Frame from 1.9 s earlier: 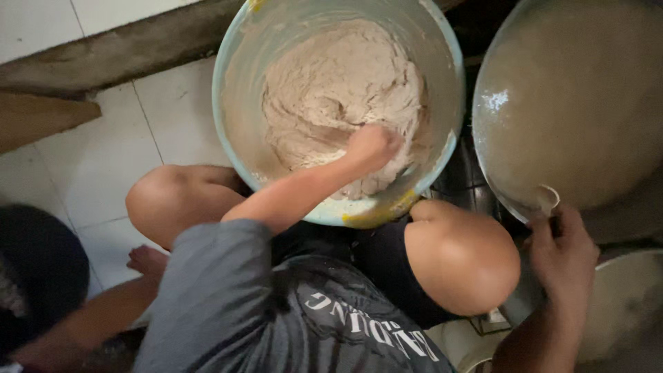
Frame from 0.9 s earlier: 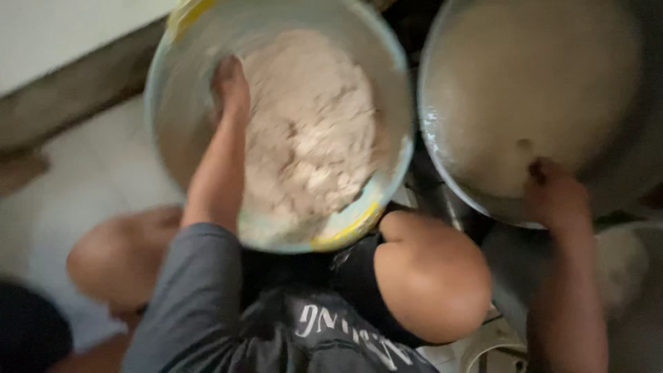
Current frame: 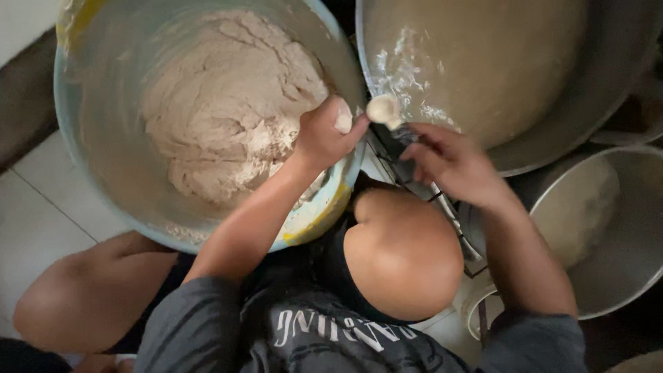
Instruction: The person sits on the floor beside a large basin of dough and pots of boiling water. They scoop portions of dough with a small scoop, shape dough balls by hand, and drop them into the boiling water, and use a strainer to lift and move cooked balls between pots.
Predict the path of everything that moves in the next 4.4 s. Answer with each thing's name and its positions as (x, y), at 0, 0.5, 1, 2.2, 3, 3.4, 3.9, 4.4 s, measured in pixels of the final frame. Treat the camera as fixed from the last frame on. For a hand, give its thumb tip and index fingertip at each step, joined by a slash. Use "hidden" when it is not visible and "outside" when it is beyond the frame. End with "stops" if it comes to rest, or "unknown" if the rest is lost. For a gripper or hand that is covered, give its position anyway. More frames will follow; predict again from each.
small white scoop with black handle: (394, 121) (394, 113) (374, 129) (368, 136) (368, 135) (420, 99) (367, 132) (420, 92)
left hand: (364, 117)/(345, 116) (343, 117)/(330, 116) (358, 122)/(347, 118) (358, 125)/(353, 114) (359, 122)/(352, 117) (351, 112)/(339, 104) (356, 120)/(350, 113) (329, 106)/(291, 90)
right hand: (418, 148)/(410, 127) (414, 140)/(403, 127) (397, 151)/(390, 127) (393, 161)/(385, 140) (391, 157)/(384, 140) (439, 124)/(437, 96) (387, 154)/(376, 140) (427, 116)/(428, 95)

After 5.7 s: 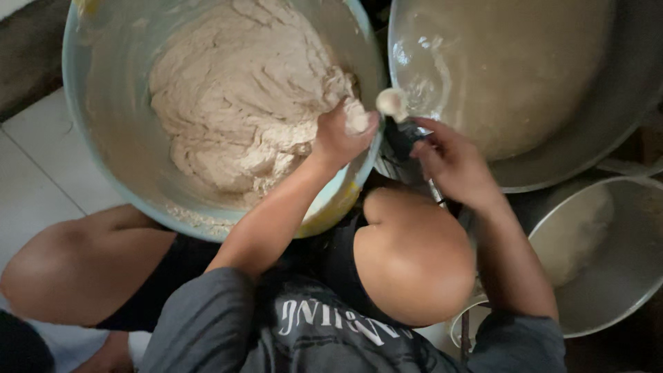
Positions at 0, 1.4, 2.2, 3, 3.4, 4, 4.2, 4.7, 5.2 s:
small white scoop with black handle: (400, 117) (447, 91) (386, 126) (390, 127) (426, 107) (375, 130) (379, 120) (458, 48) (435, 71)
mass of beige dough: (247, 98) (259, 106) (248, 98) (248, 99) (247, 96) (250, 95) (250, 98) (257, 98) (256, 89)
left hand: (375, 113)/(363, 109) (280, 28)/(225, 6) (370, 115)/(360, 108) (376, 117)/(366, 112) (364, 115)/(345, 109) (368, 119)/(361, 110) (358, 117)/(344, 119) (217, 121)/(191, 119) (320, 150)/(300, 144)
right hand: (421, 146)/(416, 124) (446, 123)/(450, 94) (403, 151)/(402, 125) (410, 155)/(407, 131) (433, 140)/(432, 109) (393, 153)/(386, 128) (400, 138)/(387, 121) (446, 73)/(465, 48) (430, 91)/(447, 64)

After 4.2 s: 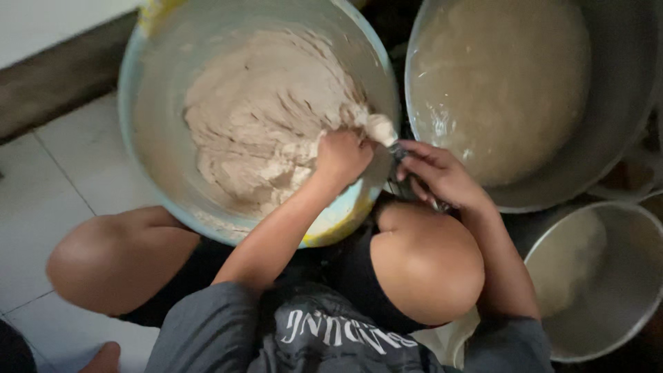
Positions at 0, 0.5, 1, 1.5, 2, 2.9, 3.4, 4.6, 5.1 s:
small white scoop with black handle: (392, 144) (461, 86) (441, 104) (441, 122) (396, 146) (400, 151) (444, 124) (443, 114) (395, 147)
left hand: (371, 141)/(358, 142) (242, 138)/(216, 135) (334, 169)/(314, 164) (377, 125)/(365, 113) (385, 139)/(378, 130) (385, 144)/(378, 138) (378, 138)/(365, 130) (362, 140)/(342, 141) (382, 136)/(374, 130)
right hand: (410, 160)/(398, 145) (450, 107)/(467, 86) (436, 122)/(452, 99) (444, 143)/(451, 123) (413, 172)/(408, 147) (419, 177)/(414, 155) (448, 151)/(451, 126) (449, 139)/(457, 121) (412, 171)/(408, 149)

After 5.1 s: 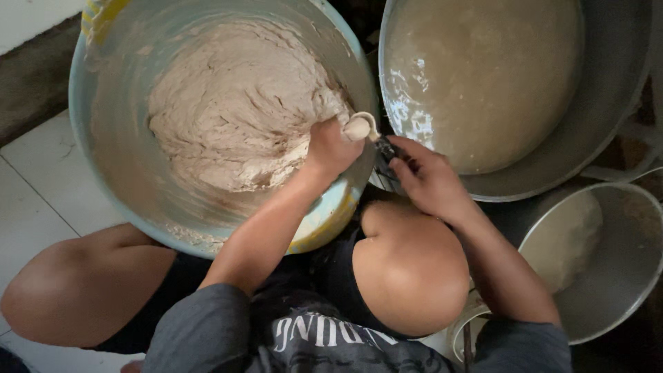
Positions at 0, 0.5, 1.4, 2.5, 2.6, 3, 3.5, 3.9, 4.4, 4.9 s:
small white scoop with black handle: (377, 140) (427, 111) (365, 146) (367, 146) (381, 136) (429, 113) (382, 144) (361, 136) (359, 120) (368, 150)
mass of beige dough: (247, 106) (251, 109) (251, 118) (244, 105) (248, 105) (250, 108) (249, 110) (239, 116) (245, 121) (261, 130)
left hand: (364, 128)/(355, 122) (355, 132)/(338, 128) (313, 86)/(270, 55) (354, 138)/(346, 130) (350, 136)/(336, 127) (353, 137)/(338, 123) (308, 195)/(287, 168) (306, 202)/(293, 191) (282, 213)/(268, 199) (313, 217)/(295, 204)
right hand: (396, 164)/(390, 141) (437, 136)/(439, 110) (381, 166)/(376, 142) (389, 165)/(377, 146) (401, 158)/(391, 139) (434, 135)/(440, 114) (398, 168)/(398, 132) (372, 157)/(372, 130) (376, 149)/(378, 120) (385, 174)/(382, 148)

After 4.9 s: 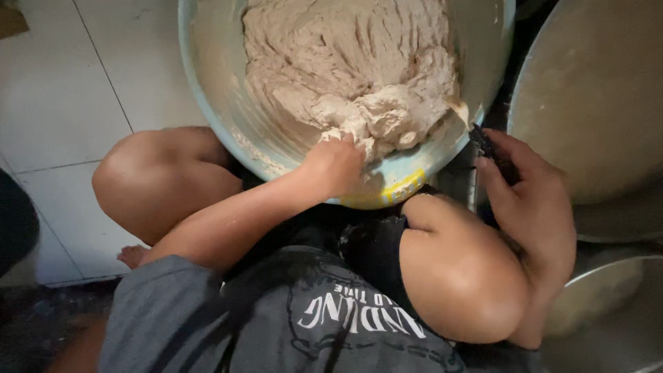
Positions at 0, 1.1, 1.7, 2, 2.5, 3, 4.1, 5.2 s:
small white scoop with black handle: (473, 131) (451, 141) (535, 135) (485, 143) (494, 140) (468, 145) (506, 137) (454, 147)
mass of beige dough: (350, 67) (350, 56) (345, 57) (348, 58) (345, 52) (350, 59) stops
left hand: (365, 177)/(350, 158) (437, 128)/(433, 115) (433, 121)/(412, 112) (443, 129)/(438, 108) (433, 130)/(414, 110) (445, 126)/(442, 104) (450, 123)/(444, 105) (448, 131)/(442, 121)
right hand: (482, 162)/(488, 134) (474, 172)/(476, 146) (537, 164)/(552, 139) (499, 178)/(503, 156) (500, 173)/(505, 146) (486, 177)/(491, 152) (518, 168)/(520, 153) (476, 180)/(481, 154)

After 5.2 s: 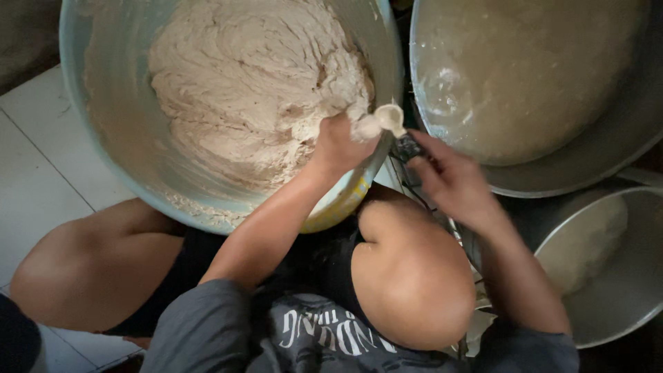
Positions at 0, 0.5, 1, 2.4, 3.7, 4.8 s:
small white scoop with black handle: (400, 135) (461, 104) (384, 129) (465, 81) (371, 125) (371, 125)
mass of beige dough: (259, 88) (259, 88) (256, 80) (273, 81) (271, 75) (268, 79)
left hand: (380, 123)/(371, 117) (371, 124)/(346, 115) (373, 121)/(366, 106) (201, 88)/(194, 83) (308, 148)/(287, 141) (303, 153)/(281, 144)
right hand: (422, 163)/(419, 135) (466, 134)/(474, 104) (399, 155)/(395, 125) (455, 112)/(464, 88) (454, 236)/(442, 223) unknown

